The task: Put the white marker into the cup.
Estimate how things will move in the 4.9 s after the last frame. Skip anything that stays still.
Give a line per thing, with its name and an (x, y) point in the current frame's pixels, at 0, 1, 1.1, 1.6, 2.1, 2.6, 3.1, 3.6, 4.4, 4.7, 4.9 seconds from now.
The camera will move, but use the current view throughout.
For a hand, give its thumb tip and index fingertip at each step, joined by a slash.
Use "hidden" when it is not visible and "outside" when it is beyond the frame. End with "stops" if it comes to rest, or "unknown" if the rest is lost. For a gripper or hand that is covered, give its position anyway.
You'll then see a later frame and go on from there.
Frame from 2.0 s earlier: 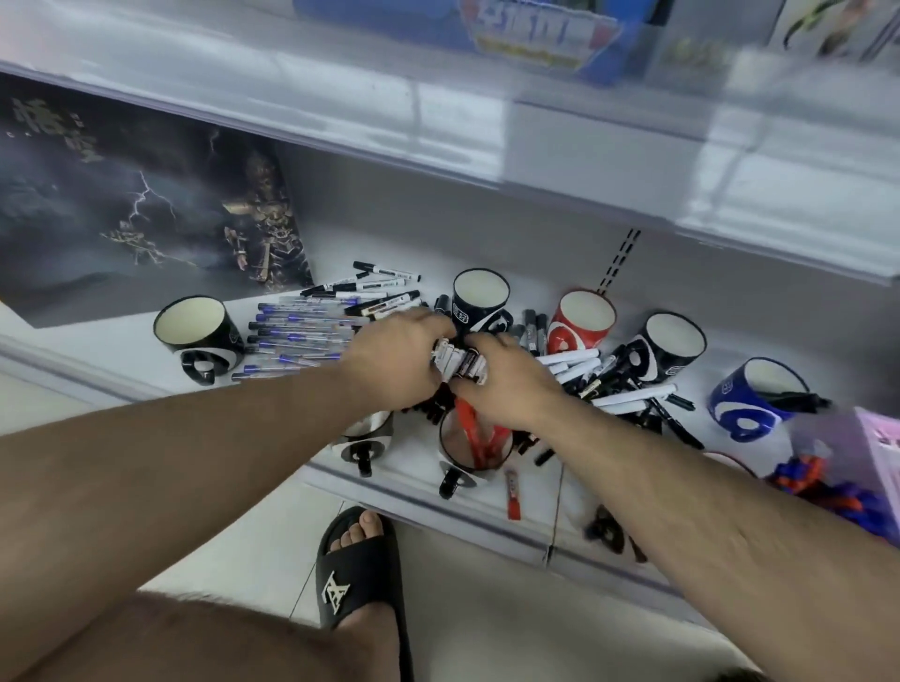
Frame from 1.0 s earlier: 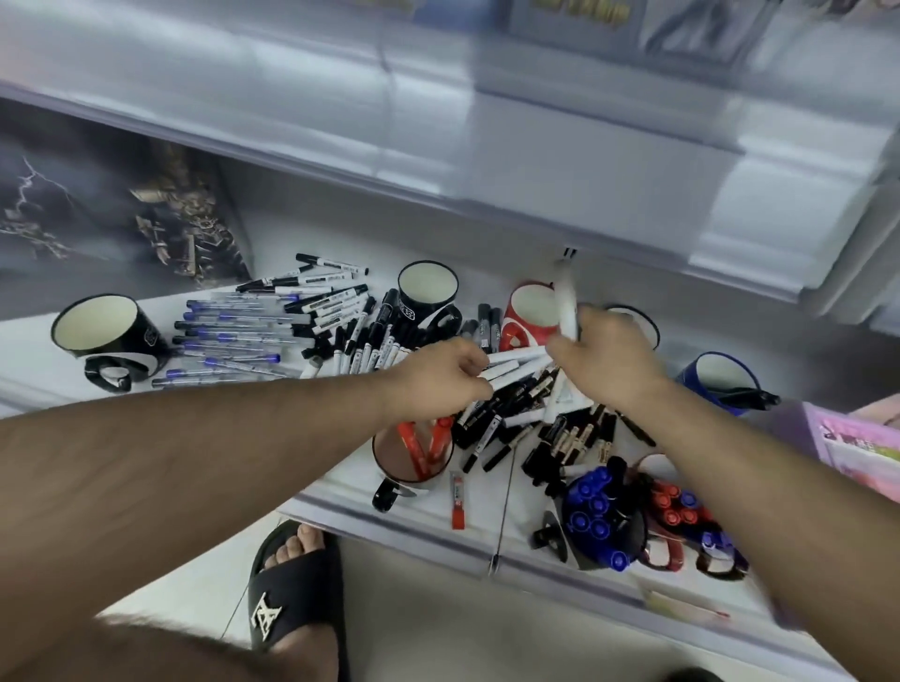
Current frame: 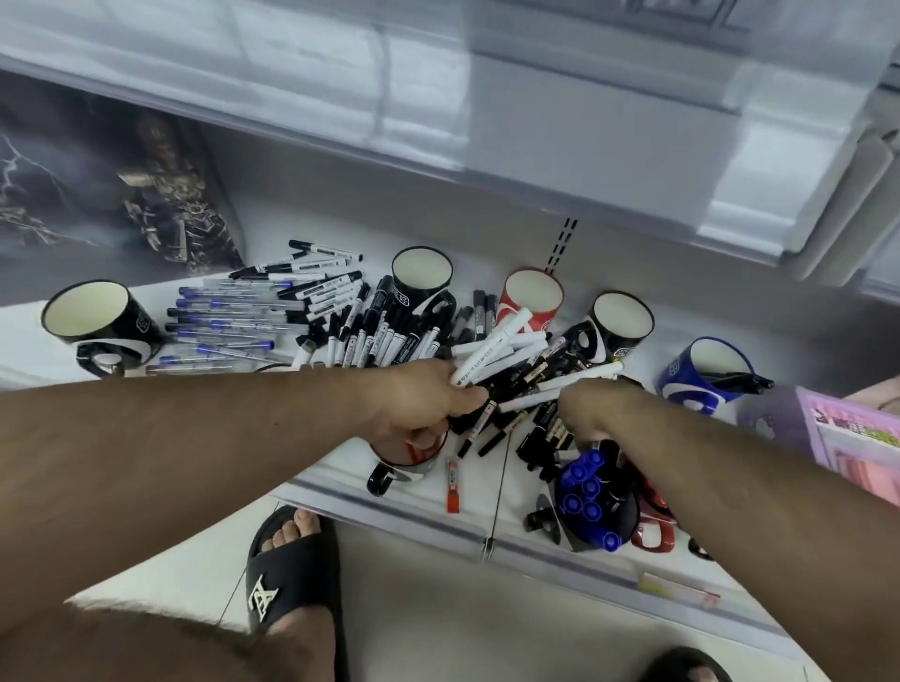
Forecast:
bunch of white markers: (489, 349) (427, 305) (421, 309) (418, 302) (442, 340) (435, 358) (388, 390) (257, 347) (265, 393) (244, 351) (244, 351)
bunch of white markers: (512, 356) (512, 356) (512, 356) (512, 356) (512, 356) (512, 356) (512, 356) (512, 356) (512, 356) (512, 356) (465, 362)
left hand: (487, 395)/(479, 402) (437, 356)/(425, 362) (428, 360)/(419, 365) (428, 364)/(422, 359) (473, 384)/(470, 373) (450, 419)/(462, 404) (421, 452)/(418, 428) (267, 385)/(268, 356) (278, 440)/(264, 344) (289, 374)/(289, 261) (373, 363)/(403, 285)
right hand: (586, 436)/(589, 429) (558, 404)/(541, 379) (561, 401)/(538, 383) (503, 287)/(511, 295) (440, 310)/(445, 330) (466, 269)/(454, 306) (387, 284)/(422, 301) (250, 311)/(248, 308) (259, 406)/(256, 335) (366, 355)/(373, 313) (484, 369)/(478, 324)

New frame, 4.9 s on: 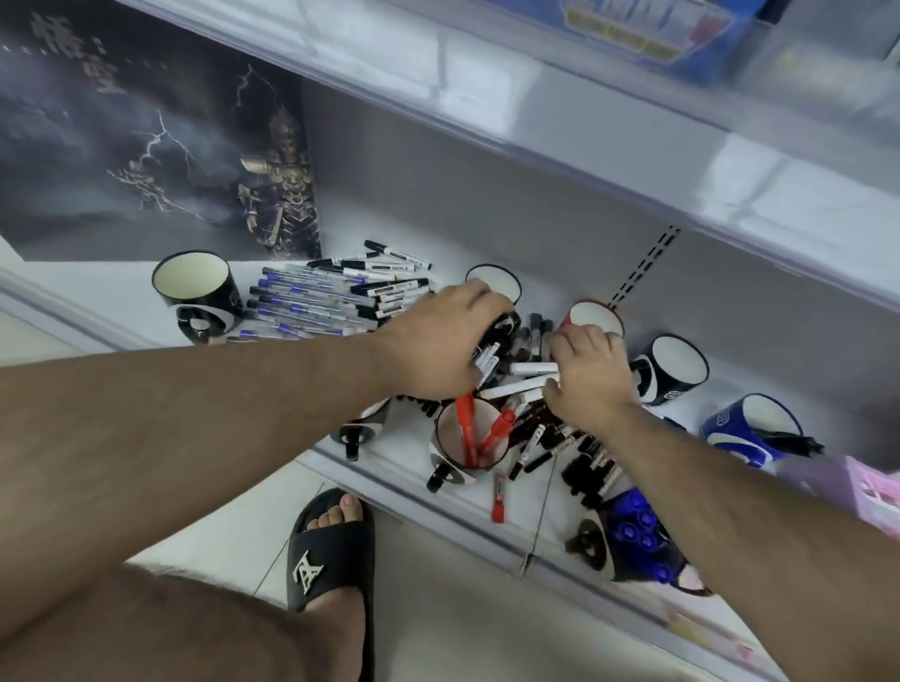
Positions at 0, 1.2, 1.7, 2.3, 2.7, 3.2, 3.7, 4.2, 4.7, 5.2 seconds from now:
bunch of white markers: (532, 380) (606, 347) (585, 355) (481, 301) (475, 307) (519, 328) (453, 359) (381, 341) (361, 365) (344, 375)
white marker: hidden hidden hidden (550, 388) (561, 376) (568, 392) (459, 368) (379, 355) (363, 379) hidden
left hand: (473, 367)/(509, 300) (563, 395)/(564, 352) (610, 408)/(602, 395) (484, 356)/(478, 345) (475, 360)/(469, 350) (542, 379)/(537, 363) (430, 390)/(440, 360) (306, 353)/(319, 331) (344, 405)/(338, 347) (326, 413)/(328, 354)
right hand: (553, 389)/(551, 345) (585, 332)/(591, 349) (572, 346)/(537, 360) (587, 406)/(560, 371) (556, 407)/(526, 394) (624, 315)/(616, 307) (466, 301)/(473, 320) (391, 313)/(395, 313) (352, 343)/(360, 333) (319, 424)/(339, 325)

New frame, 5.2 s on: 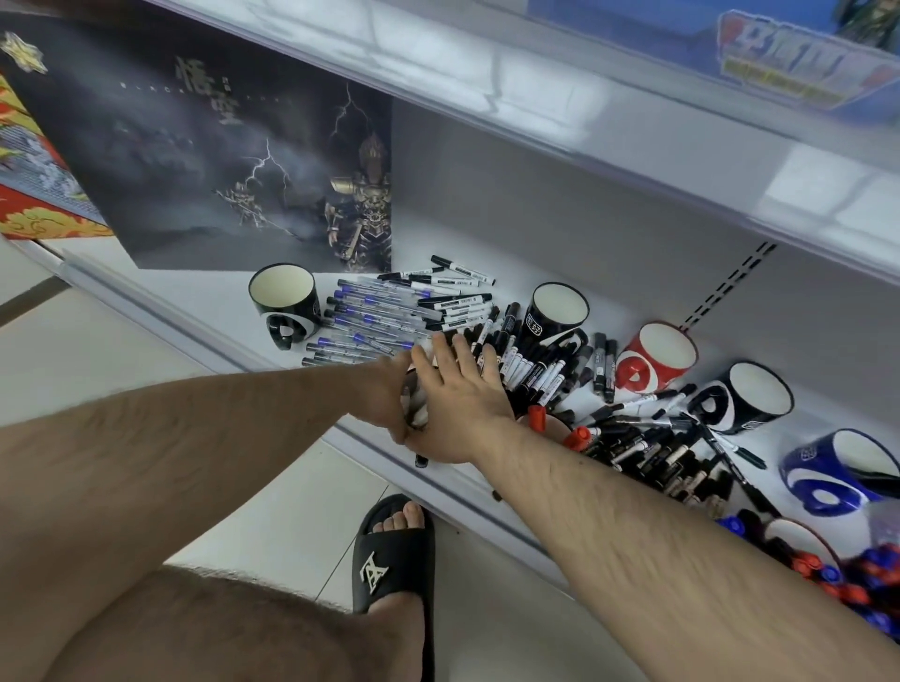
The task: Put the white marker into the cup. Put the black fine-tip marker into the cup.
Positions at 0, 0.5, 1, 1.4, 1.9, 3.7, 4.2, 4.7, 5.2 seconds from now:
bunch of white markers: (420, 387) (438, 374) (456, 361) stops
small red-capped tube: (564, 518) (564, 518) (568, 522) (607, 479) (570, 449) hidden hidden hidden hidden
bunch of black markers: (675, 464) (675, 464) (675, 464) (675, 464) (675, 464) (689, 467) (764, 430) (795, 408) (780, 373)
left hand: (401, 421)/(404, 365) (506, 421)/(530, 334) (563, 440)/(589, 377) (536, 413)/(567, 354) (532, 423)/(559, 390) (603, 410)/(611, 387) unknown
right hand: (399, 432)/(419, 339) (610, 381)/(610, 367) (569, 511)/(573, 514) (615, 474)/(604, 468) (574, 462)/(551, 448) (640, 449)/(638, 444) (651, 449)/(683, 439) (670, 446)/(719, 380) (668, 407)/(694, 332)

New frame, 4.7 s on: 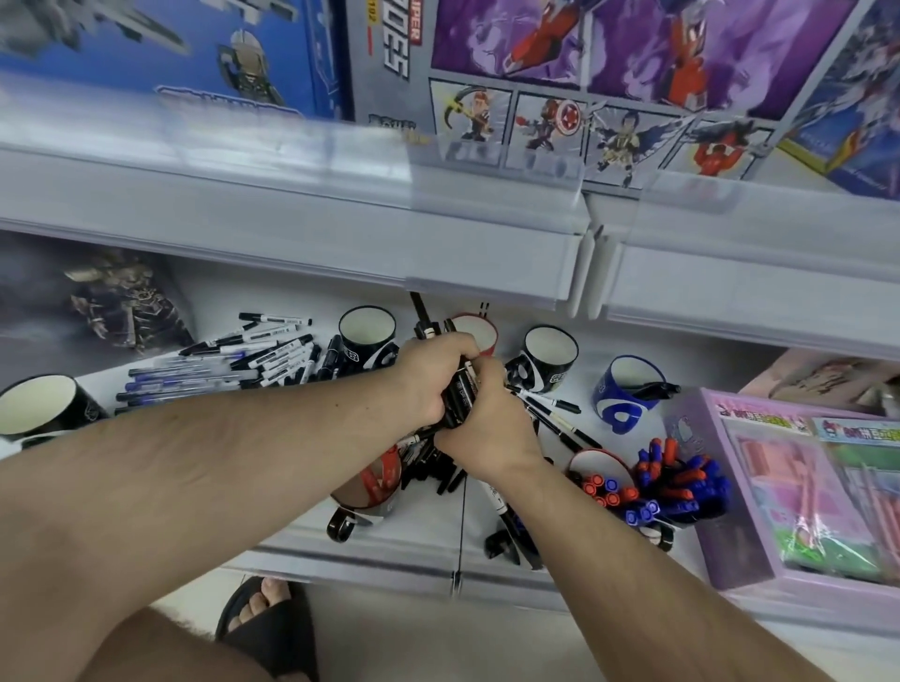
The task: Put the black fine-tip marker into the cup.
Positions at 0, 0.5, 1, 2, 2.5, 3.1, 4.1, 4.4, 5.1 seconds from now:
bunch of black markers: (453, 380) (418, 360) (387, 359) (334, 353) (392, 383) (371, 399) (457, 454) (450, 443) (453, 456)
thick black marker: hidden hidden hidden (363, 374) (410, 423) (373, 434) (511, 428) (635, 483) (570, 506)
black-capped marker with white barrel: hidden hidden hidden hidden hidden hidden (449, 498) (448, 477) (444, 490)
left hand: (473, 353)/(476, 360) (429, 334)/(426, 330) (418, 343)/(421, 346) (350, 323)/(341, 326) (422, 383)/(429, 367) (418, 380)/(414, 394) (498, 473)/(499, 467) (470, 468)/(483, 447) (473, 478)/(482, 457)
right hand: (443, 433)/(467, 361) (421, 401)/(424, 329) (410, 400)/(417, 362) (465, 374)/(453, 412) (439, 392)/(413, 390) (392, 423)/(384, 422) (524, 453)/(499, 458) (660, 478)/(673, 466) (574, 531)/(573, 472)

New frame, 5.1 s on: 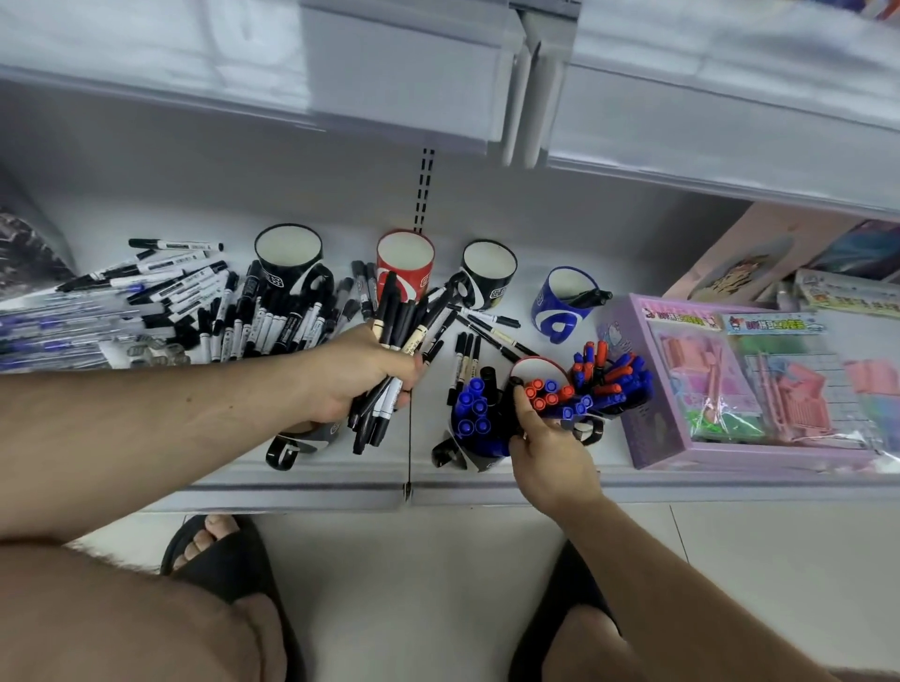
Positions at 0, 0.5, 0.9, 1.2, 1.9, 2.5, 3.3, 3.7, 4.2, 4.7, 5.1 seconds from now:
bunch of black markers: (391, 366) (394, 361) (404, 382) (360, 396) (321, 388) (322, 388) (331, 390) (332, 376) (334, 366) (321, 319) (333, 337)
black-capped marker with white barrel: (385, 404) (396, 401) (400, 422) (367, 420) (381, 402) (352, 418) (358, 401) (352, 377) (367, 378) (489, 256) (482, 255)
black markers with beige labels: hidden hidden hidden (429, 352) (405, 350) (387, 366) (418, 355) (421, 364) (441, 352) (551, 262) (519, 243)
left hand: (415, 389)/(422, 367) (432, 373)/(426, 362) (455, 415)/(453, 396) (405, 406)/(412, 396) (368, 383)/(360, 379) (348, 407)/(352, 368) (382, 382)/(384, 380) (361, 409)/(361, 369) (378, 408)/(375, 358) (368, 286)/(353, 297) (377, 317)/(362, 325)
right hand: (516, 430)/(514, 377) (554, 412)/(553, 370) (423, 346)/(427, 360) (390, 362)/(383, 364) (365, 314)/(363, 333) (357, 339)/(352, 348) (396, 324)/(388, 325) (383, 321)/(381, 339) (397, 336)/(401, 363) (542, 256)/(535, 266) (512, 254)/(520, 260)

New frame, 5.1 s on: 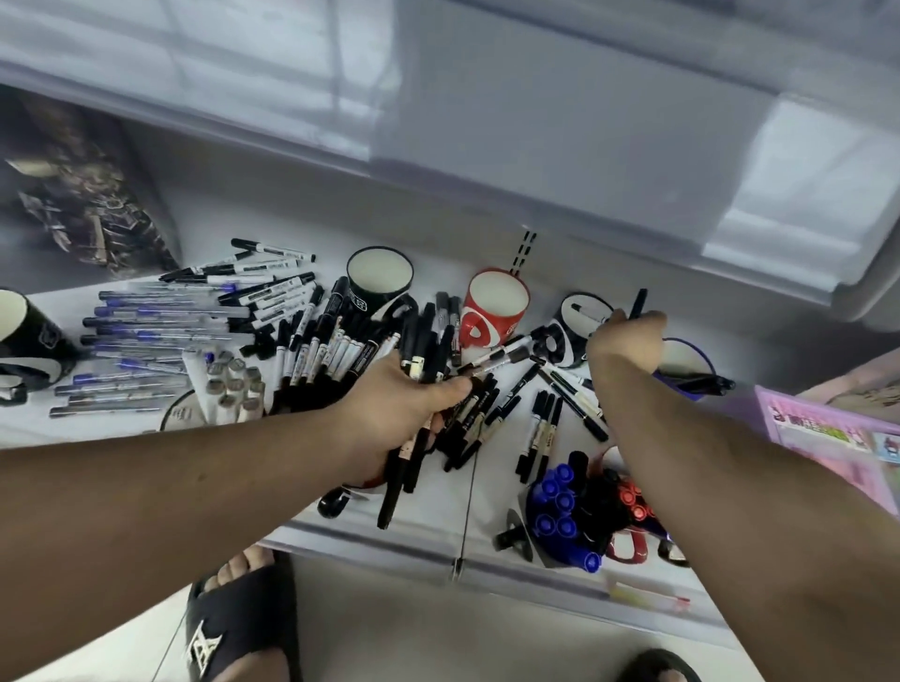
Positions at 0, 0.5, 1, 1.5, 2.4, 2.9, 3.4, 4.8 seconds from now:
bunch of black markers: (419, 394) (419, 392) (401, 408) (376, 406) (357, 382) (388, 397) (406, 423) (399, 436)
black-capped marker with white barrel: (588, 315) (579, 322) (566, 333) (566, 333) (566, 333) (566, 333) (566, 333) hidden
black markers with beige labels: (636, 309) (548, 383) (465, 441) (479, 437) (457, 427) (468, 407) (561, 396) (509, 385)
left hand: (471, 381)/(452, 385) (470, 399)/(450, 385) (452, 426)/(452, 401) (439, 405)/(425, 394) (358, 298)/(395, 366) (436, 354)/(430, 394) (435, 402)/(462, 387) (455, 408)/(446, 402)
right hand: (625, 320)/(632, 327) (555, 319)/(514, 342) (458, 399)/(443, 387) (483, 362)/(468, 377) (437, 403)/(430, 414) (440, 365)/(428, 391) (561, 344)/(540, 327) (449, 376)/(435, 385)

